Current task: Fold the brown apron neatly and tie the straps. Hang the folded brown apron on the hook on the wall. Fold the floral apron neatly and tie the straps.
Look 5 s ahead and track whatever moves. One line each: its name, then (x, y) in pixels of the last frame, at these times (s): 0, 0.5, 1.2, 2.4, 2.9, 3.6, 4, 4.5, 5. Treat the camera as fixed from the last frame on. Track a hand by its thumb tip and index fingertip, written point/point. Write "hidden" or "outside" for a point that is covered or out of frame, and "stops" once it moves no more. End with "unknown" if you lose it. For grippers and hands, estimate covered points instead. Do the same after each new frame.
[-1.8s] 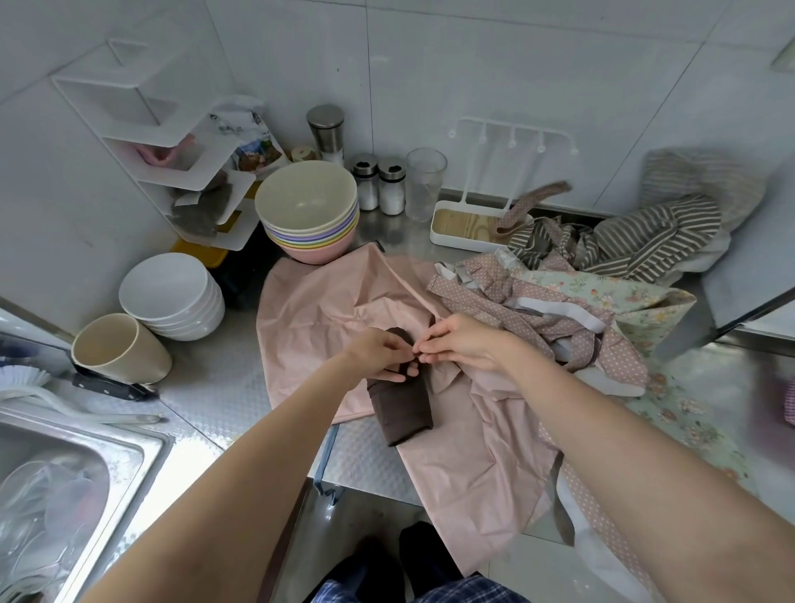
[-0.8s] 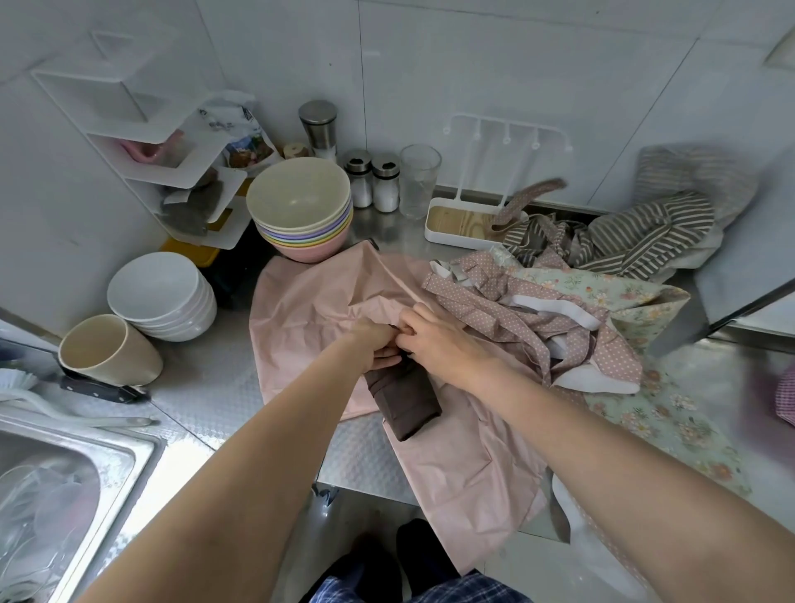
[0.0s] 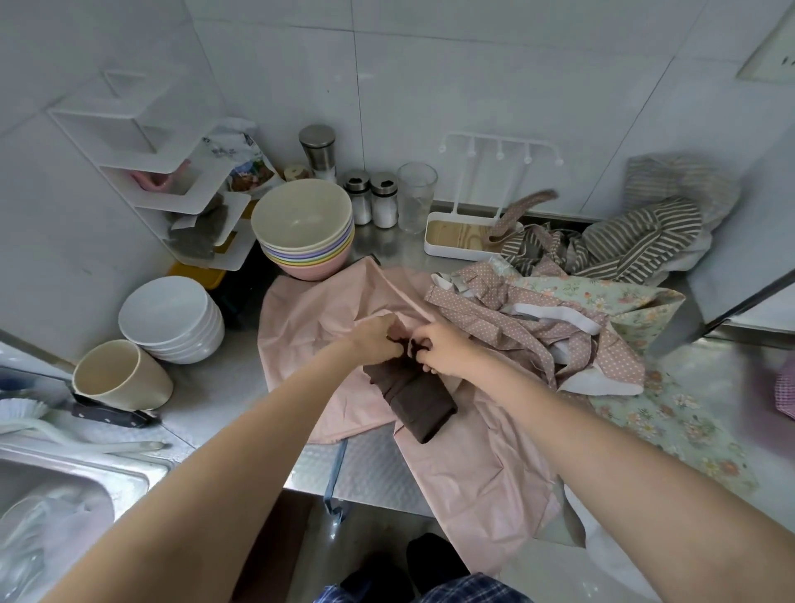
brown apron: (411, 389) (492, 346) outside hidden hidden hidden hidden hidden hidden
floral apron with pink dotted trim: (594, 342) (594, 342) (594, 342) (594, 342) (594, 342) (594, 342) (594, 342) (594, 342) (632, 429)
left hand: (398, 349)/(404, 337) (494, 348)/(489, 311) outside unknown
right hand: (418, 353)/(411, 354) (499, 291)/(503, 294) outside unknown

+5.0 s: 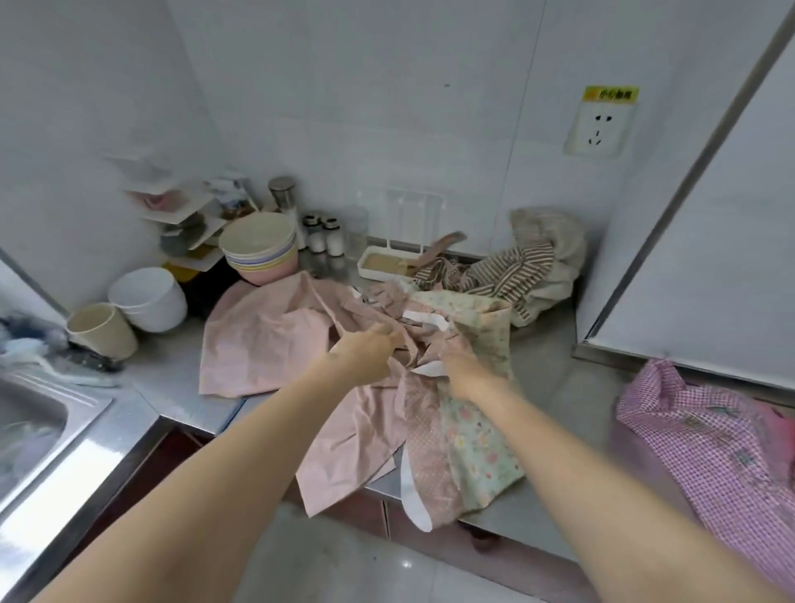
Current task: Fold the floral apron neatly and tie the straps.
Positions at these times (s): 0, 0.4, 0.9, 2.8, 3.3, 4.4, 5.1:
floral apron with pink dotted trim: (453, 404) (445, 380) (360, 282) (358, 328) (365, 332) (387, 256) (542, 170)
left hand: (383, 357)/(400, 333) (420, 286)/(408, 271) (324, 156)/(314, 154) (381, 266)/(391, 276) (361, 289)/(363, 295) (357, 117)/(310, 102) (460, 48)/(444, 68)
right hand: (448, 380)/(438, 358) (404, 263)/(397, 272) (372, 227)/(378, 224) (413, 342)/(441, 352) (428, 325)/(426, 326) (459, 98)/(489, 73) outside

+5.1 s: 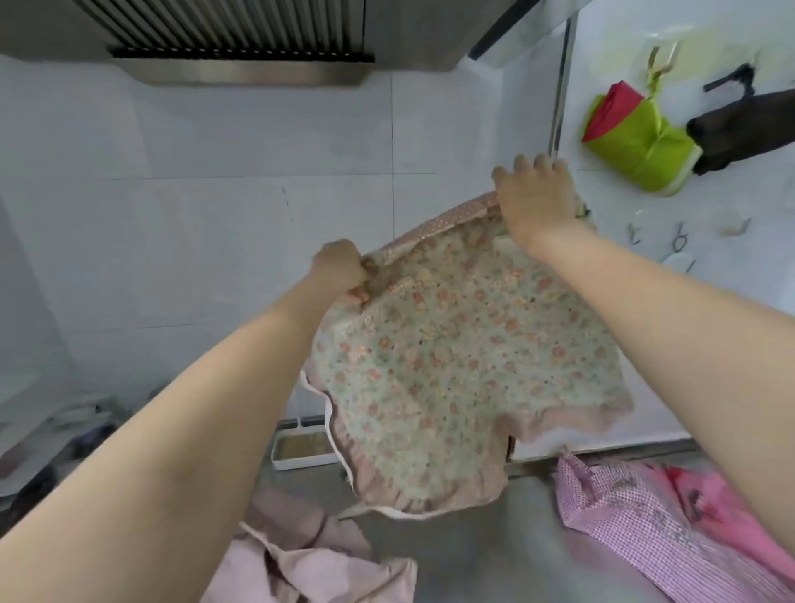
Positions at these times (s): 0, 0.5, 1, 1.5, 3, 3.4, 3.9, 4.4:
floral apron with pink dotted trim: (453, 348) (356, 487) (326, 538) (357, 552) outside outside outside outside
left hand: (366, 274)/(359, 291) (239, 414)/(239, 402) outside outside outside outside outside outside
right hand: (521, 196)/(509, 172) (304, 493)/(317, 489) outside outside outside outside outside outside

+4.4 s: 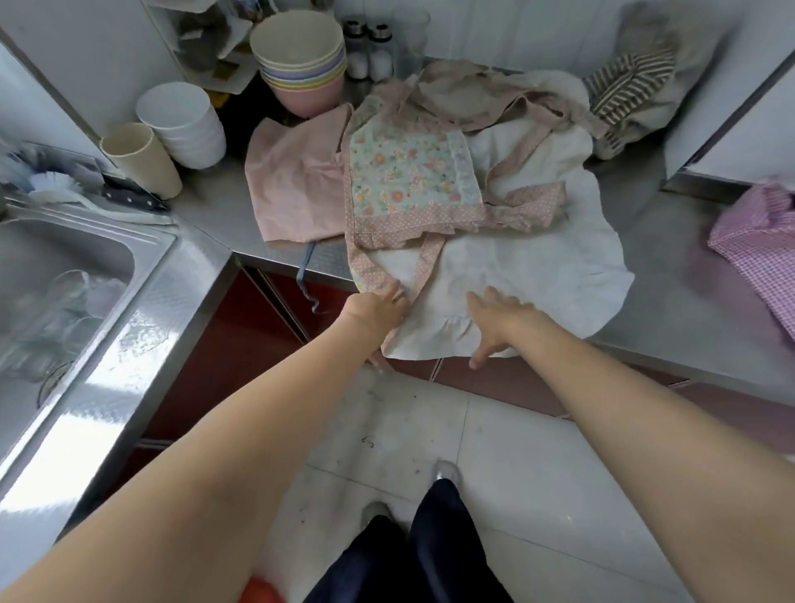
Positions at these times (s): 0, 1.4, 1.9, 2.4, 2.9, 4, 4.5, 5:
floral apron with pink dotted trim: (478, 211) (456, 178) (446, 215) (457, 208) (448, 227) (436, 203) (441, 211) (449, 221)
left hand: (385, 328)/(408, 291) (327, 197)/(322, 178) (327, 113)/(314, 103) (378, 92)/(390, 93) (382, 118)/(397, 98) (346, 60)/(341, 70) (346, 82)/(335, 89) (362, 156)/(366, 155)
right hand: (473, 368)/(471, 295) (531, 224)/(549, 232) (553, 157)/(568, 168) (509, 136)/(507, 133) (440, 128)/(439, 123) outside (389, 47)/(381, 54) (442, 172)/(437, 173)

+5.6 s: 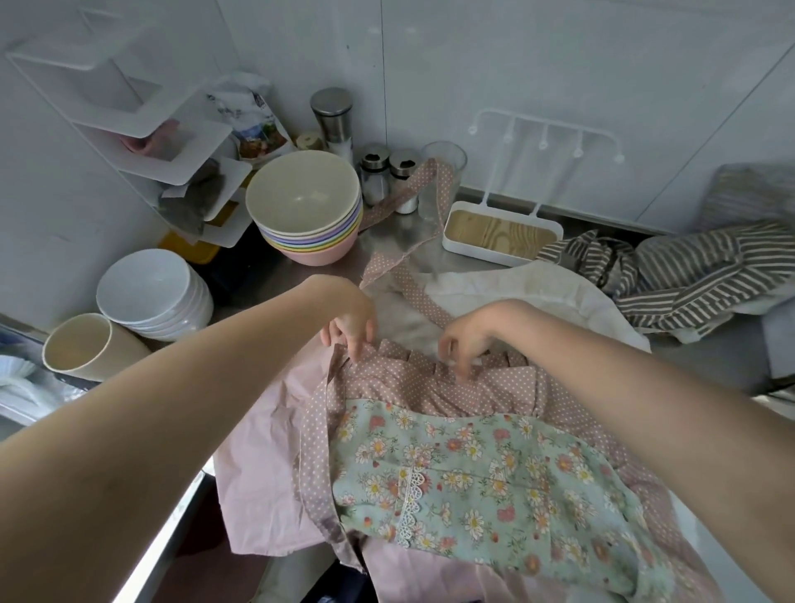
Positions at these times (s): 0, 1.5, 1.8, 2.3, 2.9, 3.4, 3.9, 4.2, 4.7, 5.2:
floral apron with pink dotted trim: (484, 466) (481, 395) (497, 426) (519, 425) (511, 423) (503, 430) (513, 427) (537, 433) (553, 445) (554, 438)
left hand: (359, 360)/(373, 342) (372, 273)/(360, 264) (400, 293)/(396, 280) (420, 310)/(412, 317) (395, 377)/(382, 358) (375, 405)/(352, 393) (429, 304)/(439, 276) (475, 374)/(491, 320) (561, 327)/(569, 309) (555, 311)/(544, 315)
right hand: (453, 381)/(444, 357) (458, 288)/(450, 279) (473, 326)/(478, 320) (440, 308)/(450, 280) (438, 290)/(438, 298) (432, 290)/(433, 284) (512, 287)/(507, 289) (571, 342)/(575, 335) (602, 361)/(588, 331) (654, 350)/(668, 330)

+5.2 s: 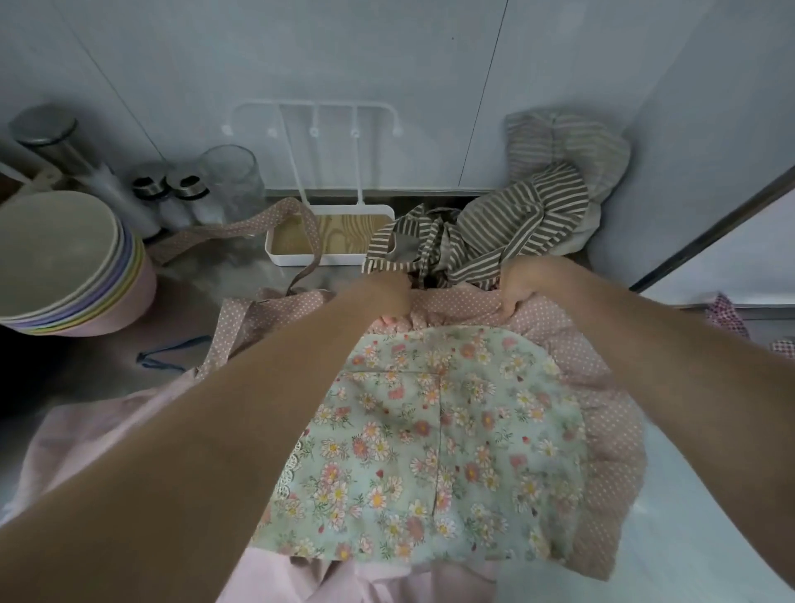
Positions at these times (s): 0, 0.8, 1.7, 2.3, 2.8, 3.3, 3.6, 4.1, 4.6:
floral apron with pink dotted trim: (429, 435) (438, 432) (426, 425) (411, 414) (365, 364) (368, 372) (330, 352) (378, 490) (391, 431)
left hand: (399, 302)/(393, 307) (409, 278)/(402, 270) (368, 321)/(364, 291) (353, 499)/(347, 437) (295, 432)/(310, 378) (289, 469)/(303, 402) (203, 387)/(226, 362) (172, 550)/(194, 514) (235, 365)/(203, 368)
right hand: (494, 316)/(506, 289) (512, 328)/(494, 321) (443, 321)/(435, 271) (361, 473)/(371, 412) (337, 427)/(343, 362) (412, 458)/(362, 406) (431, 337)/(421, 327) (511, 473)/(508, 446) (459, 404)/(445, 369)

